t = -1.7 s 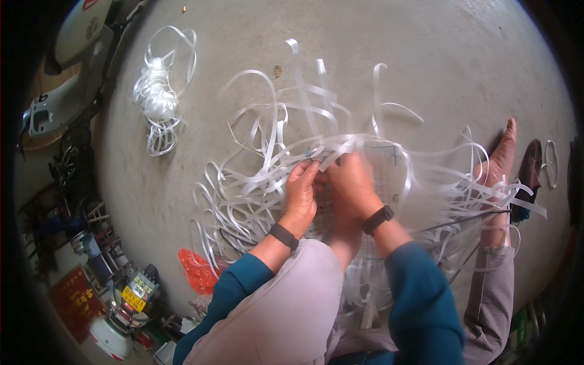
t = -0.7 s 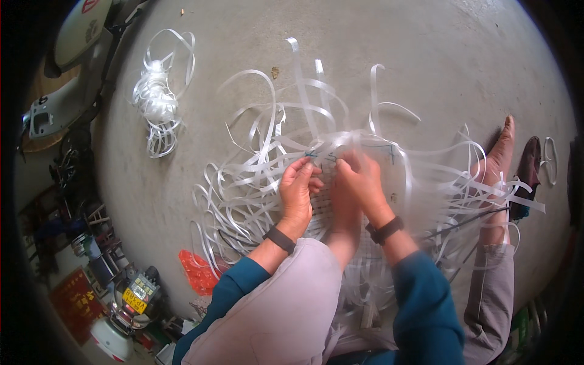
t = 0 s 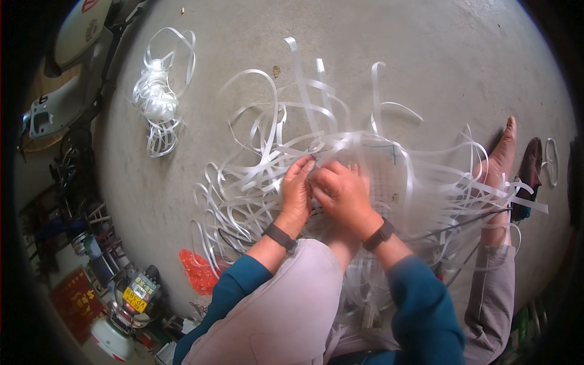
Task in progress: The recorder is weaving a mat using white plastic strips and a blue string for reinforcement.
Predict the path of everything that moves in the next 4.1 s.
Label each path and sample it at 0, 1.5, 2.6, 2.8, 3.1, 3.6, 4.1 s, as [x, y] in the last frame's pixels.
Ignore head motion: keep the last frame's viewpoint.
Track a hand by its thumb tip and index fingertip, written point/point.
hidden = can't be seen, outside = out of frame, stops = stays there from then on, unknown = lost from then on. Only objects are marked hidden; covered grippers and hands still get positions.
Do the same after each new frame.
right hand: [318, 188]/[317, 182] [304, 186]/[306, 177] [337, 159]/[341, 151] [322, 165]/[325, 158] [320, 165]/[320, 160] [322, 162]/[323, 161] [326, 162]/[323, 154]

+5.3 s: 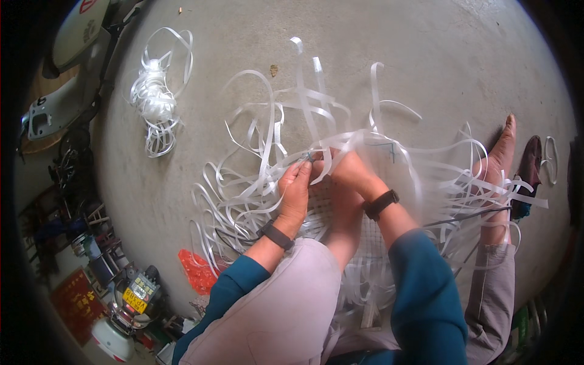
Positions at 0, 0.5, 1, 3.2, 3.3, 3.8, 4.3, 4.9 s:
white plastic strip woven mat: [358, 203] [358, 203] [358, 203] [358, 203] [358, 203] [367, 197] [373, 195] [374, 195]
blue string: [308, 156] [310, 155] [311, 154] [313, 154] [318, 148] stops
left hand: [308, 162]/[314, 161] [309, 160]/[313, 161] [311, 163]/[311, 161] [305, 163]/[306, 161] [305, 166]/[306, 163] [332, 158]/[330, 152] [332, 160]/[332, 146] [319, 152]/[318, 142]
right hand: [316, 163]/[316, 161] [320, 162]/[317, 158] [324, 157]/[320, 152] [333, 182]/[337, 180] [342, 184]/[345, 180] [386, 169]/[391, 148] [386, 166]/[390, 143] [384, 158]/[385, 134]

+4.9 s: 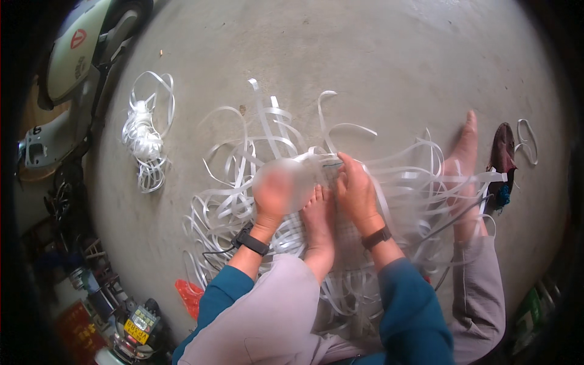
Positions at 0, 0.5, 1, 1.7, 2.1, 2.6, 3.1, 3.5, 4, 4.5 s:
left hand: [288, 180]/[286, 171] [280, 176]/[277, 166] [281, 172]/[283, 163] [284, 170]/[287, 164] [278, 171]/[279, 168] [281, 175]/[281, 172] [277, 172]/[276, 169] [275, 178]/[276, 172] stops
right hand: [345, 178]/[342, 156] [325, 178]/[320, 159] [325, 164]/[322, 154] [326, 160]/[327, 159] [326, 159]/[326, 159] [328, 160]/[326, 159] [329, 160]/[327, 159] [328, 161]/[327, 160] [322, 177]/[317, 156] [347, 207]/[348, 187]

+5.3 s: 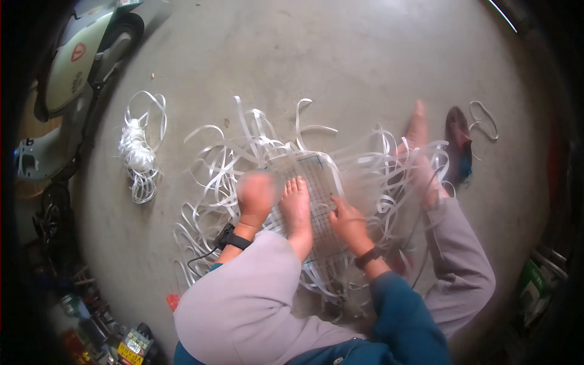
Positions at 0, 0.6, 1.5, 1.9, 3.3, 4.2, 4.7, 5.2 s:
white plastic strip woven mat: [318, 208] [318, 205] [313, 204] [312, 204] [322, 211] [326, 229] stops
left hand: [269, 185]/[271, 175] [304, 175]/[303, 170] [304, 179]/[298, 178] [305, 180]/[301, 176] [277, 214]/[279, 208] [314, 221]/[291, 183] [341, 215]/[310, 190] [319, 196]/[306, 186]
right hand: [334, 211]/[335, 198] [326, 212]/[322, 203] [320, 189]/[319, 173] [319, 170]/[323, 151] [347, 241]/[347, 241] [367, 232]/[362, 225] [404, 254]/[399, 245] [381, 229]/[376, 220]

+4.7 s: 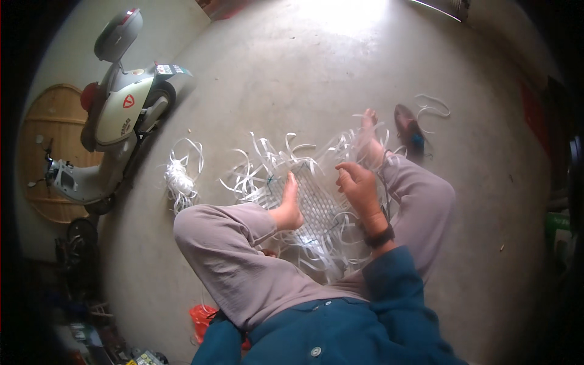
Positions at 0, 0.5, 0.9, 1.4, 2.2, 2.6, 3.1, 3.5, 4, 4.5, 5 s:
white plastic strip woven mat: [312, 203] [312, 203] [299, 203] [311, 203] [303, 195] [313, 193] [306, 196] [300, 194] [308, 196] [303, 196] [301, 196]
left hand: [315, 181]/[300, 182] [299, 170]/[297, 180] [295, 200]/[279, 181] [306, 198]/[291, 172] [303, 255]/[305, 250] [302, 254]/[303, 249] [286, 182]/[286, 180] [284, 182]/[283, 179] [288, 182]/[287, 180] [286, 180]/[286, 179] [296, 254]/[295, 253]
right hand: [342, 172]/[338, 169] [341, 182]/[339, 180] [344, 193]/[351, 190] [344, 192]/[343, 192] [321, 167]/[321, 166] [350, 174]/[351, 176] [350, 196]/[353, 198] [322, 223]/[323, 224] [329, 240]/[328, 237] [328, 232]/[329, 233] [333, 223]/[332, 221]

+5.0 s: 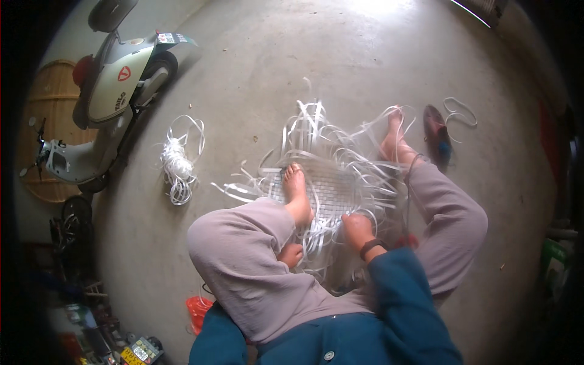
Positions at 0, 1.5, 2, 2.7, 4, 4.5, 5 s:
white plastic strip woven mat: [319, 192] [319, 199] [313, 201] stops
left hand: [308, 254]/[306, 252] [279, 180]/[277, 179] [273, 184]/[275, 187] [270, 189]/[272, 190] [277, 189]/[276, 189] stops
right hand: [351, 225]/[350, 223] [315, 196]/[314, 195] [300, 186]/[301, 186] [286, 190]/[287, 188] [289, 185]/[287, 181] [283, 175]/[281, 174] [279, 188]/[278, 186]

